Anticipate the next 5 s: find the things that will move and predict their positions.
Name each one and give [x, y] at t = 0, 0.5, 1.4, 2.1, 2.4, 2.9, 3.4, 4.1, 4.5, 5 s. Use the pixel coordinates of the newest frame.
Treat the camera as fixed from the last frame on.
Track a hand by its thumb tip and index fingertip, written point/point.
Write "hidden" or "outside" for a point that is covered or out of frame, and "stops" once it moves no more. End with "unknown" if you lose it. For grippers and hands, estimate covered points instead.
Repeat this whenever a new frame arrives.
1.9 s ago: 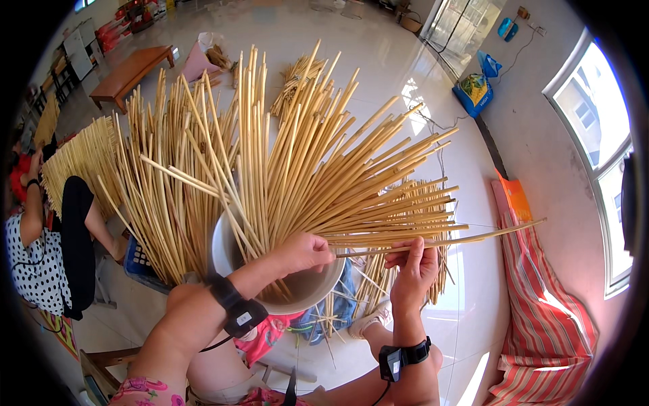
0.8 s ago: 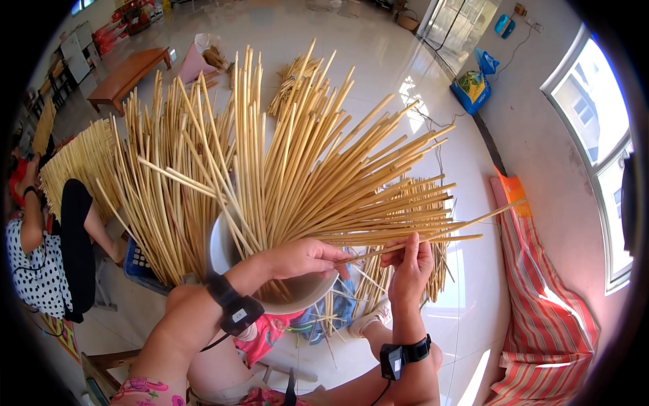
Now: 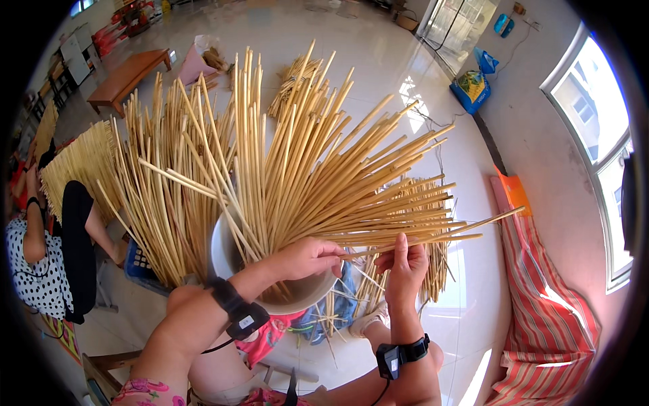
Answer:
long dried reed stalk: [434, 238] [427, 240] [356, 259] [433, 240] [436, 237] [434, 237] [441, 248] [444, 236] [449, 234] [446, 228]
left hand: [342, 261]/[348, 262] [322, 271]/[337, 270] [292, 273]/[298, 270] [329, 264]/[326, 271] [338, 260]/[336, 265] [341, 261]/[336, 268] [336, 266]/[328, 275] [329, 265]/[343, 258] [334, 262]/[327, 271] [340, 260]/[339, 264]
right hand: [405, 235]/[394, 242] [413, 239]/[402, 243] [338, 267]/[335, 261] [440, 234]/[424, 238] [432, 235]/[417, 237] [429, 235]/[414, 241] [450, 242]/[433, 245] [435, 234]/[420, 240] [425, 235]/[412, 242] [400, 238]/[388, 241]

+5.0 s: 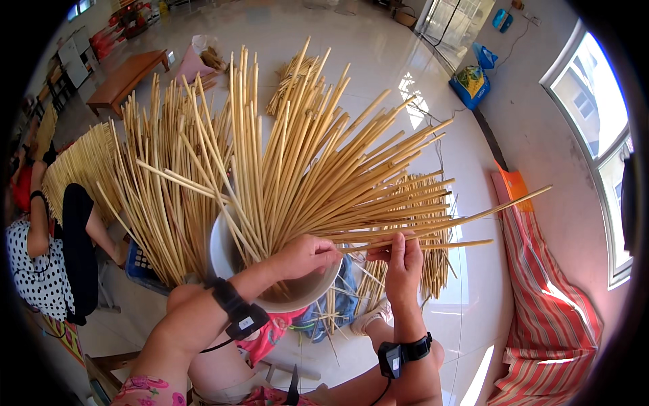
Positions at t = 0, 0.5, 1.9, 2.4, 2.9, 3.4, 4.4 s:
long dried reed stalk: [446, 224] [440, 226] [437, 221] [432, 225] [430, 226] [440, 245] [382, 254]
left hand: [339, 257]/[339, 261] [340, 262]/[352, 261] [346, 254]/[343, 262] [344, 261]/[354, 260] [352, 257]/[353, 267] [334, 264]/[322, 272] [296, 281]/[299, 276]
right hand: [400, 235]/[388, 238] [401, 235]/[387, 237] [382, 240]/[368, 240] [412, 232]/[398, 232] [379, 242]/[366, 244] [453, 239]/[434, 248] [348, 264]/[346, 264]

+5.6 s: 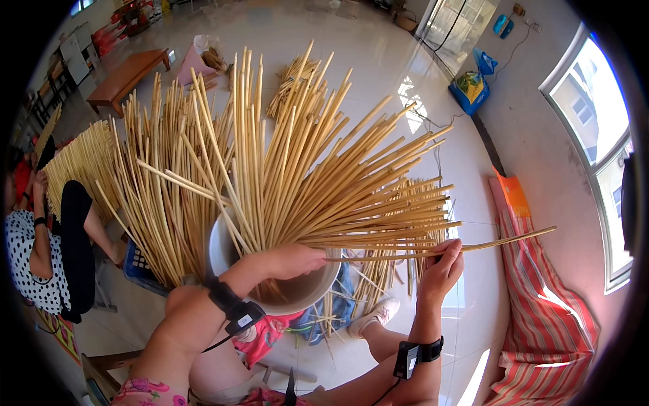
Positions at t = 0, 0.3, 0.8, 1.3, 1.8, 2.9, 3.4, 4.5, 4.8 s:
long dried reed stalk: [444, 252] [434, 255] [357, 232] [247, 198] [386, 207] [375, 255] [430, 256] [444, 245] [441, 253]
left hand: [323, 265]/[319, 266] [298, 257]/[292, 256] [324, 223]/[340, 222] [197, 148]/[214, 148] [333, 251]/[335, 244] [320, 266]/[325, 259] [344, 270]/[343, 267] [342, 264]/[330, 272] [326, 261]/[330, 269]
right hand: [460, 241]/[438, 254] [468, 245]/[445, 254] [386, 237]/[367, 231] [314, 289]/[305, 284] [350, 249]/[355, 238] [350, 257]/[346, 262] [440, 246]/[418, 255] [433, 241]/[412, 253] [467, 242]/[450, 251]

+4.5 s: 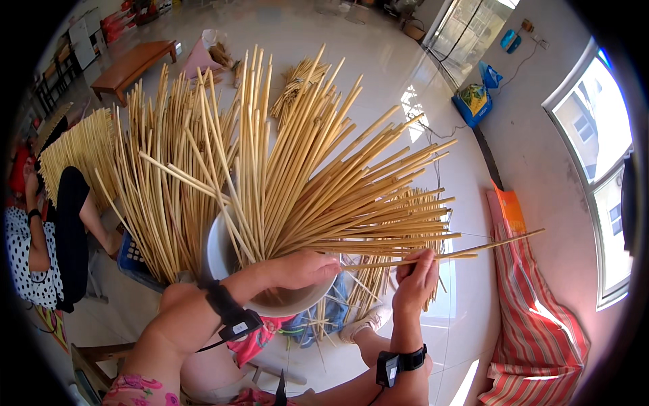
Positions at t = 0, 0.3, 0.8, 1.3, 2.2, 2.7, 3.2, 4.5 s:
long dried reed stalk: [442, 256] [438, 263] [436, 261] [437, 259] [419, 254] [431, 239] [440, 256] [451, 224]
left hand: [341, 270]/[328, 277] [325, 266]/[328, 273] [331, 266]/[316, 267] [321, 263]/[329, 265] [298, 280]/[300, 276] [340, 277]/[339, 271] [314, 269]/[312, 264] [343, 263]/[345, 252]
right hand: [431, 251]/[410, 262] [464, 254]/[447, 262] [450, 252]/[433, 260] [449, 252]/[432, 258] [352, 262]/[351, 264] [360, 258]/[354, 263] [433, 250]/[418, 258] [395, 251]/[382, 247]

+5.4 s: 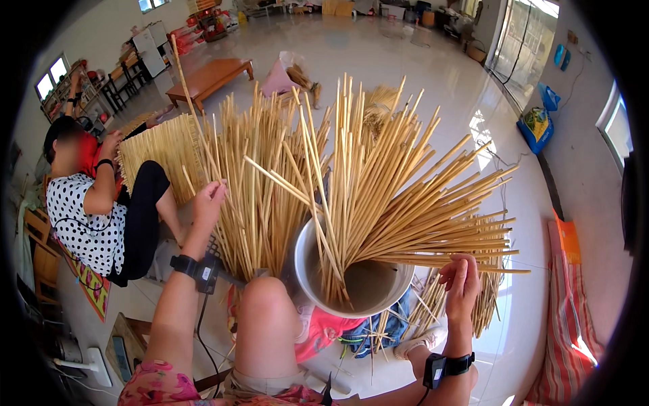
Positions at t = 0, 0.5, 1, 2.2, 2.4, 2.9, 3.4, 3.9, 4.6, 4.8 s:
long dried reed stalk: hidden hidden hidden [307, 192] [330, 181] [437, 239] [496, 245] [477, 261] [501, 267] [499, 266]
left hand: [220, 185]/[224, 180] [234, 199]/[231, 196] [334, 210]/[320, 198] [310, 185]/[304, 176] [333, 184]/[335, 175] [408, 245]/[417, 233] [356, 291]/[356, 286] [359, 284]/[357, 278] [397, 276]/[403, 276] [399, 268]/[394, 274]
right hand: [464, 260]/[453, 258] [453, 259]/[443, 261] [445, 256]/[436, 258] [439, 260]/[430, 267] [433, 260]/[425, 266] [387, 270]/[388, 272] [439, 259]/[436, 263] [418, 271]/[417, 271] [506, 262]/[495, 266] [498, 261]/[488, 263]

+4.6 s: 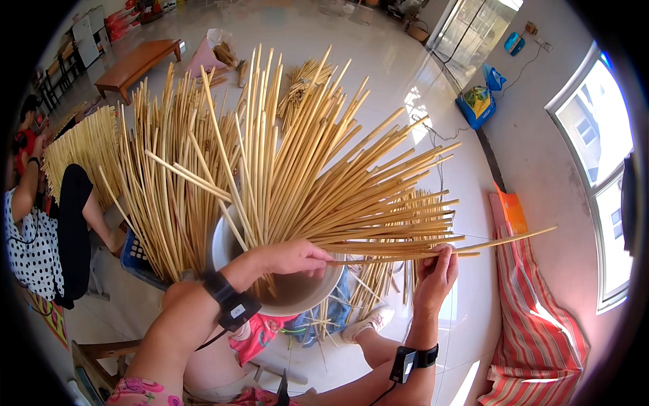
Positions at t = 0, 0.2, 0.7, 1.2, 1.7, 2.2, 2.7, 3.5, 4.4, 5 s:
right hand: [449, 247]/[437, 251] [441, 246]/[429, 249] [444, 246]/[432, 250] [426, 247]/[414, 250] [409, 248]/[397, 251] [410, 250]/[398, 251] [411, 251]/[399, 252] [432, 249]/[419, 254] [434, 249]/[420, 254] [429, 249]/[413, 254]

